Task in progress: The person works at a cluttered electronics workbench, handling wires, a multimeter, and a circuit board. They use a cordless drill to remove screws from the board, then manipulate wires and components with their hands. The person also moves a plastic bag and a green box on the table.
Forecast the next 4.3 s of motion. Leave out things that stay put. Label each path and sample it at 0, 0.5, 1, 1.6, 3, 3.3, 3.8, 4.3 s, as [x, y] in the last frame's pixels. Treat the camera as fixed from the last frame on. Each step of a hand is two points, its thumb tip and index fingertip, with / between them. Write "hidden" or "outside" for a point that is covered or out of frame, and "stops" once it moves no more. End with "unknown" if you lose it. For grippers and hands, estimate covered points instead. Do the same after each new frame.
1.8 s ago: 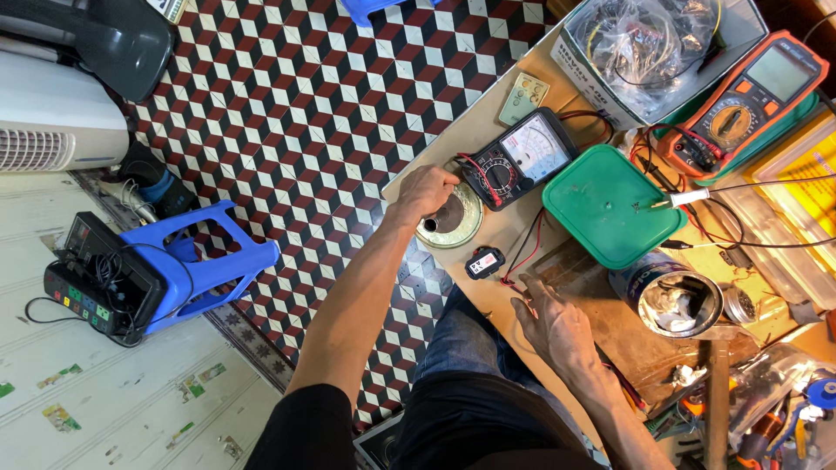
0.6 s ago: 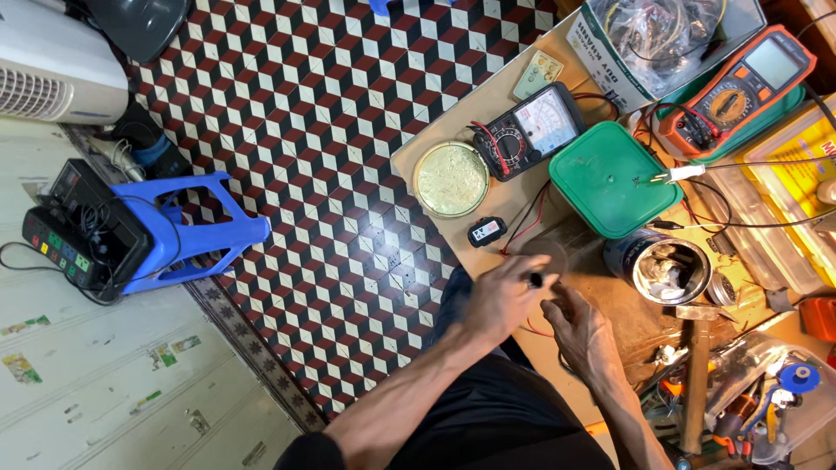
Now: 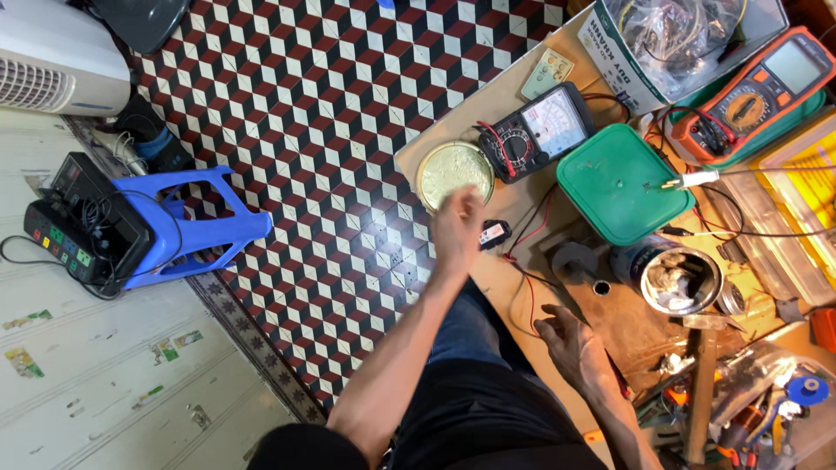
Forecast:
left hand: [485, 199]/[481, 192] [472, 165]/[458, 152] [475, 161]/[465, 159] [464, 174]/[457, 174] [479, 166]/[469, 155] [466, 164]/[462, 159] [646, 376]/[646, 369] outside/[720, 448]
right hand: [538, 323]/[545, 307] [515, 303]/[524, 291] [536, 313]/[541, 299] [549, 339]/[559, 324] [519, 286]/[508, 280] [520, 299]/[508, 294] [659, 394]/[646, 375] outside

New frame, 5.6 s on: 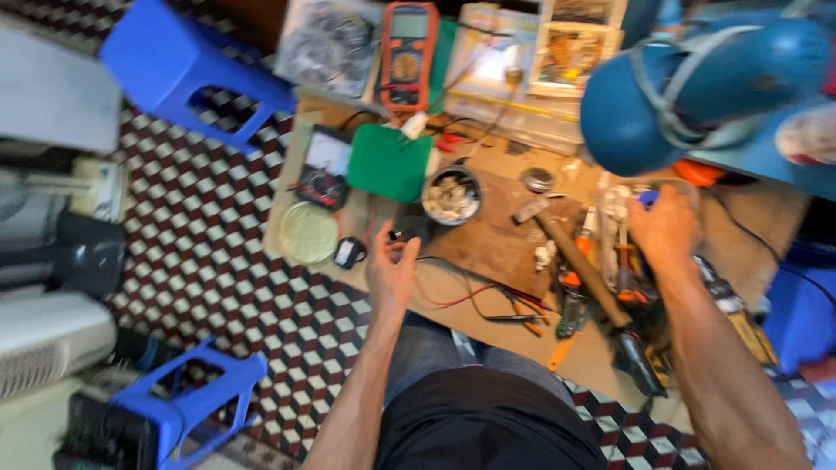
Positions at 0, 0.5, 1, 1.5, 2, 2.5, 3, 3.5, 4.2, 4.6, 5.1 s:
metal tube stand with round base: [408, 232] [410, 230] [361, 246] [279, 216] [293, 207] stops
blue solder wire spool: [648, 198] [679, 191] [684, 198] [691, 209] [573, 226] [476, 63] [469, 9] [488, 43] stops
small white plastic jar: [526, 56] [526, 56] [526, 56] [526, 56] [526, 56] [526, 56] [526, 56] [526, 56] [524, 31] [388, 31] [400, 134]
wooden-handled hammer: [571, 258] [571, 258] [571, 258] [571, 258] [571, 258] [571, 258] [571, 258] [571, 258] [571, 258] [564, 252] [542, 276]
left hand: [412, 243]/[385, 224] [406, 237]/[392, 227] [325, 258]/[321, 253] [262, 212]/[254, 214] [249, 191]/[230, 183] [320, 159]/[313, 137] [455, 16]/outside [513, 3]/outside [525, 26]/outside [411, 24]/[400, 2] [419, 135]/[411, 113]
right hand: [630, 199]/[665, 192] [663, 206]/[681, 197] [680, 165]/[694, 164] [707, 210]/[706, 219] [584, 211]/[580, 217] [468, 62]/[478, 21] [434, 119]/[457, 100] [479, 164]/[500, 153] [513, 213]/[531, 208] [546, 222]/[564, 207] [538, 244]/[556, 233]

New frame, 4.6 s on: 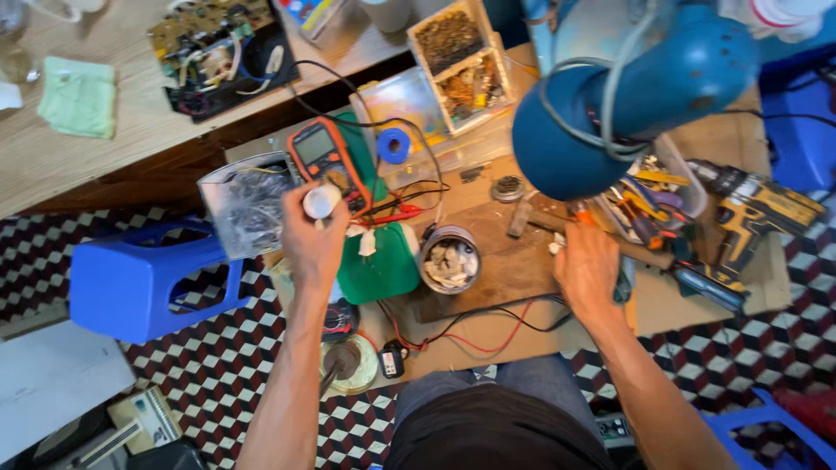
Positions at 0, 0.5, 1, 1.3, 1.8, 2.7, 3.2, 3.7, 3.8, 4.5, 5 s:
small white plastic jar: [321, 201] [397, 270] [405, 278] [416, 280] [502, 244] [563, 254] [566, 263] [575, 264] [575, 264] [590, 262] [610, 259]
small white jar cap: [815, 34] [815, 34] [815, 34] [815, 34] outside [594, 254] [583, 262] [590, 264] [591, 264] [611, 267] hidden
wooden-handled hammer: [581, 234] [579, 266] [630, 289] [632, 279] [654, 314] stops
left hand: [344, 197]/[321, 187] [417, 273]/[395, 258] [425, 279]/[403, 263] [438, 283]/[416, 266] [528, 249]/[504, 227] [576, 276]/[560, 247] [576, 290]/[572, 252] [580, 297]/[568, 263] [581, 298]/[569, 266] [594, 297]/[581, 266] [627, 292]/[613, 262]
right hand: [562, 247]/[567, 225] [568, 267]/[576, 248] [637, 316]/[653, 301] [639, 290]/[659, 270] [811, 25]/outside [590, 278]/[592, 237] [590, 287]/[583, 245] [599, 288]/[590, 246] [601, 285]/[591, 246] [633, 267]/[613, 256] [644, 253]/[627, 267]

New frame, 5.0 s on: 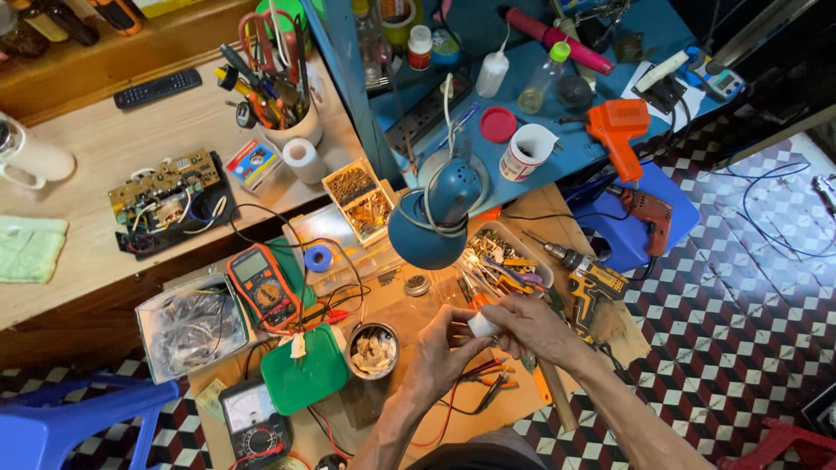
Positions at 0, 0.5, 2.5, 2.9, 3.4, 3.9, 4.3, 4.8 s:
small white plastic jar: [482, 324] [502, 302] [436, 140] hidden hidden hidden hidden hidden
circuit board in black chassis: [171, 204] [171, 204] [171, 204] [171, 204] [171, 204] [177, 217] [174, 216] [165, 222]
left hand: [485, 340]/[473, 319] [503, 318]/[499, 295] [245, 313]/[254, 294] [133, 257]/[127, 258] [166, 257]/[182, 259] [140, 231]/[170, 246] [132, 220]/[160, 224] [118, 221]/[140, 214]
right hand: [489, 308]/[490, 325] [510, 278]/[513, 317] [474, 171]/[487, 145] [428, 275]/[436, 255] [395, 324]/[399, 303] [387, 340]/[389, 318] [387, 338]/[386, 315] [403, 356]/[412, 345]

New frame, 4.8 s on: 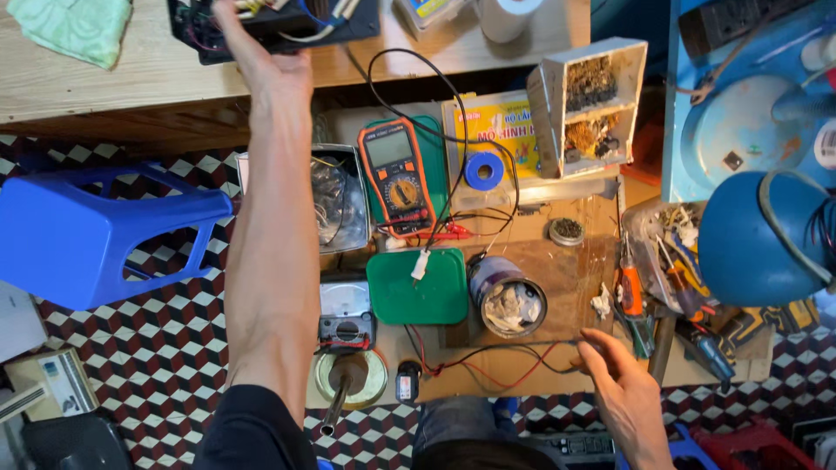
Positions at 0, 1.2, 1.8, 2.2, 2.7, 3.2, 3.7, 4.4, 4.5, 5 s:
circuit board in black chassis: [274, 20] [594, 339] [584, 326] [607, 311] [648, 357] [605, 343] [592, 339] [591, 371] [591, 368] [587, 353]
yellow and black cordless drill: [755, 326] [755, 326] [755, 326] [755, 326] [798, 316] [821, 372] outside outside outside outside
left hand: [221, 3]/outside [554, 365]/[550, 338] [564, 376]/[557, 352] [581, 376]/[571, 362] [603, 407]/[591, 387] [572, 385]/[565, 368] [506, 374]/[501, 356] [586, 414]/[576, 399] [610, 413]/[600, 395] [590, 408]/[570, 374]
right hand: [582, 348]/[584, 330] [691, 307]/[654, 296] [665, 313]/[636, 297] [743, 405]/[722, 401] [744, 321]/[747, 317] [774, 365]/[778, 359] outside outside outside outside

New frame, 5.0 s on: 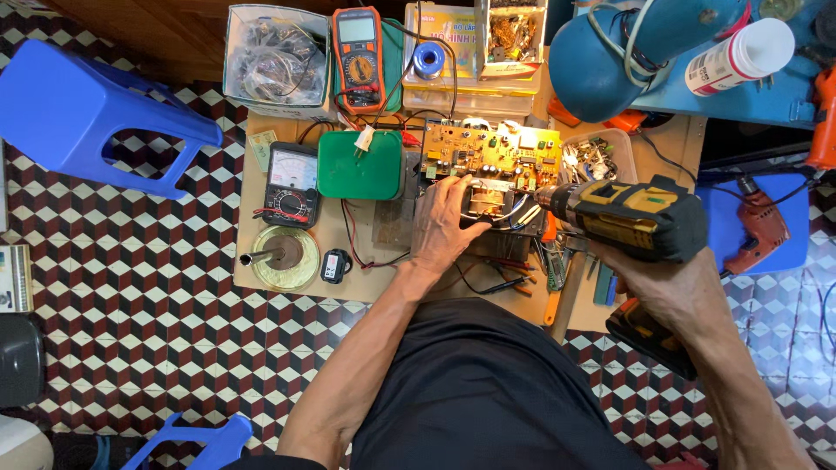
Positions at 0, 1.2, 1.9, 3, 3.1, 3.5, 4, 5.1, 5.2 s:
circuit board in black chassis: [489, 176] [484, 169] [489, 164] [489, 159] [489, 160] [493, 157] [493, 156] [482, 151] [480, 155]
yellow and black cordless drill: [634, 228] [606, 158] [598, 151] [598, 148] [587, 138] [539, 144] [538, 142] [525, 143] [524, 145]
left hand: [485, 226]/[467, 176] [478, 218]/[464, 164] [482, 214]/[465, 173] [482, 210]/[463, 177] [482, 210]/[462, 178] [483, 214]/[461, 179] [482, 213]/[459, 180] [476, 196]/[462, 171] [467, 186]/[462, 171]
right hand: [590, 247]/[603, 224] [559, 197]/[560, 171] [551, 190]/[560, 173] [550, 192]/[560, 170] [533, 182]/[544, 152] [504, 184]/[513, 160] [501, 184]/[514, 162] [507, 187]/[519, 174] [509, 192]/[522, 179]

